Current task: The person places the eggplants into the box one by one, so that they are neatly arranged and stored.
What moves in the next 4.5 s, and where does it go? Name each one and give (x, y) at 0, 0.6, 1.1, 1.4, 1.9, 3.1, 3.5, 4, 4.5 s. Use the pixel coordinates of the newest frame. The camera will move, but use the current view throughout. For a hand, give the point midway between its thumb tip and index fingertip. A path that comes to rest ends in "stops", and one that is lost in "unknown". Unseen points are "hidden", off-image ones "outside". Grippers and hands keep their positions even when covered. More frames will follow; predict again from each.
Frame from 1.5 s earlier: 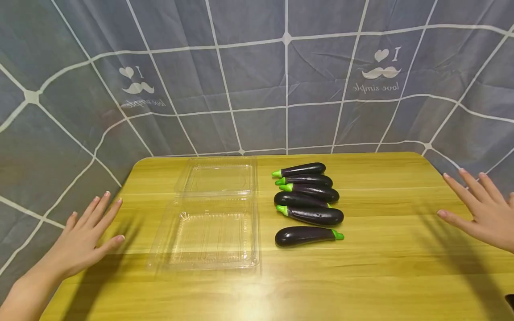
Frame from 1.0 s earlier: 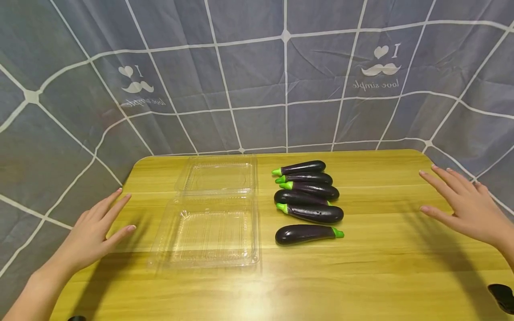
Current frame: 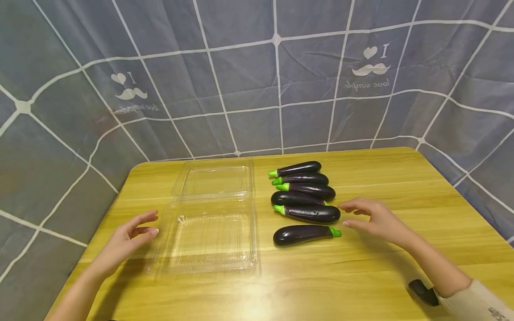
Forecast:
dark purple eggplant: (305, 234) (305, 234) (304, 234) (299, 235) (295, 236) (284, 221) (269, 216) (248, 212) (227, 215)
right hand: (339, 216) (321, 229) (314, 234) (309, 236) (302, 237) (294, 222) (278, 217) (257, 213) (235, 214)

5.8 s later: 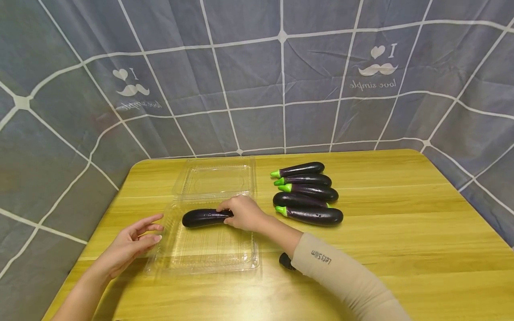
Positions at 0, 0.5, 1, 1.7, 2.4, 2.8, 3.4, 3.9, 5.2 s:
right hand: (217, 217) (218, 218) (219, 213) (268, 208) (296, 209) (310, 215) (316, 216) (317, 217) (315, 221)

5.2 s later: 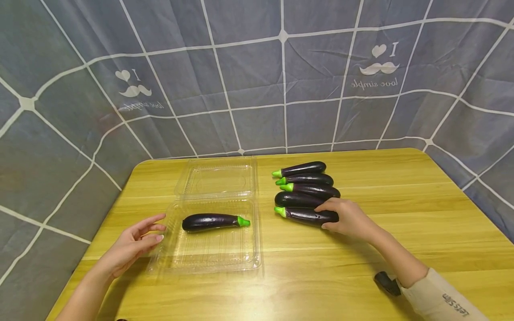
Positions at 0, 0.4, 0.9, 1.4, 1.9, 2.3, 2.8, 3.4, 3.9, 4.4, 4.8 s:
dark purple eggplant: (310, 216) (306, 215) (300, 212) (292, 213) (277, 215) (261, 220) (246, 223) (226, 226) (214, 232) stops
right hand: (317, 220) (313, 220) (308, 218) (300, 218) (287, 217) (272, 221) (257, 223) (237, 224) (224, 230) stops

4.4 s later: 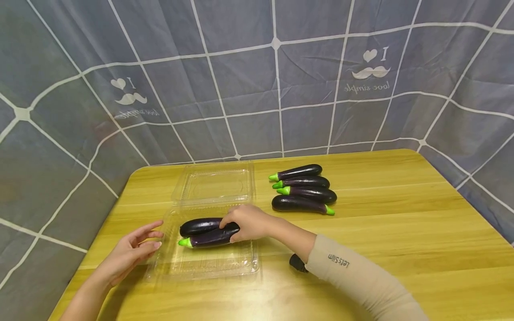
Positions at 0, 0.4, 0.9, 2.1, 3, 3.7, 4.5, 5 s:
right hand: (222, 236) (221, 237) (220, 237) (213, 237) (221, 232) (239, 225) (274, 222) (293, 218)

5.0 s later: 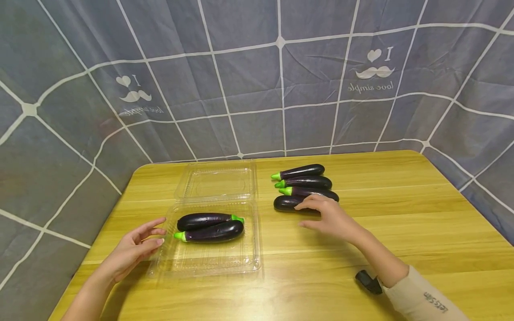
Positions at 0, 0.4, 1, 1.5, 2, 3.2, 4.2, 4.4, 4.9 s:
dark purple eggplant: (297, 203) (297, 203) (297, 203) (303, 203) (304, 204) (298, 210) (292, 212) stops
right hand: (295, 218) (304, 212) (308, 209) (309, 209) (308, 210) (303, 212) (298, 215) stops

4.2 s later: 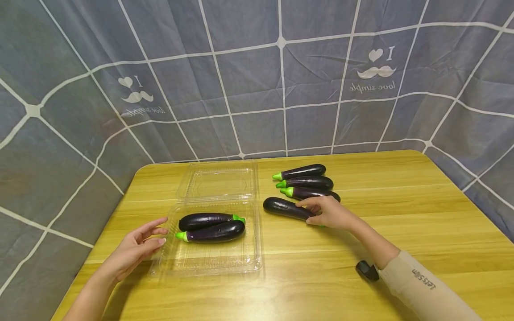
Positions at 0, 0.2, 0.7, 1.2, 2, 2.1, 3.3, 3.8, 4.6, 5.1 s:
dark purple eggplant: (293, 210) (292, 212) (293, 211) (295, 210) (286, 209) (284, 211) (247, 224) (235, 230) (224, 237) (218, 244)
right hand: (300, 215) (300, 217) (301, 217) (302, 217) (296, 215) (294, 216) (258, 227) (246, 233) (234, 238) (225, 243)

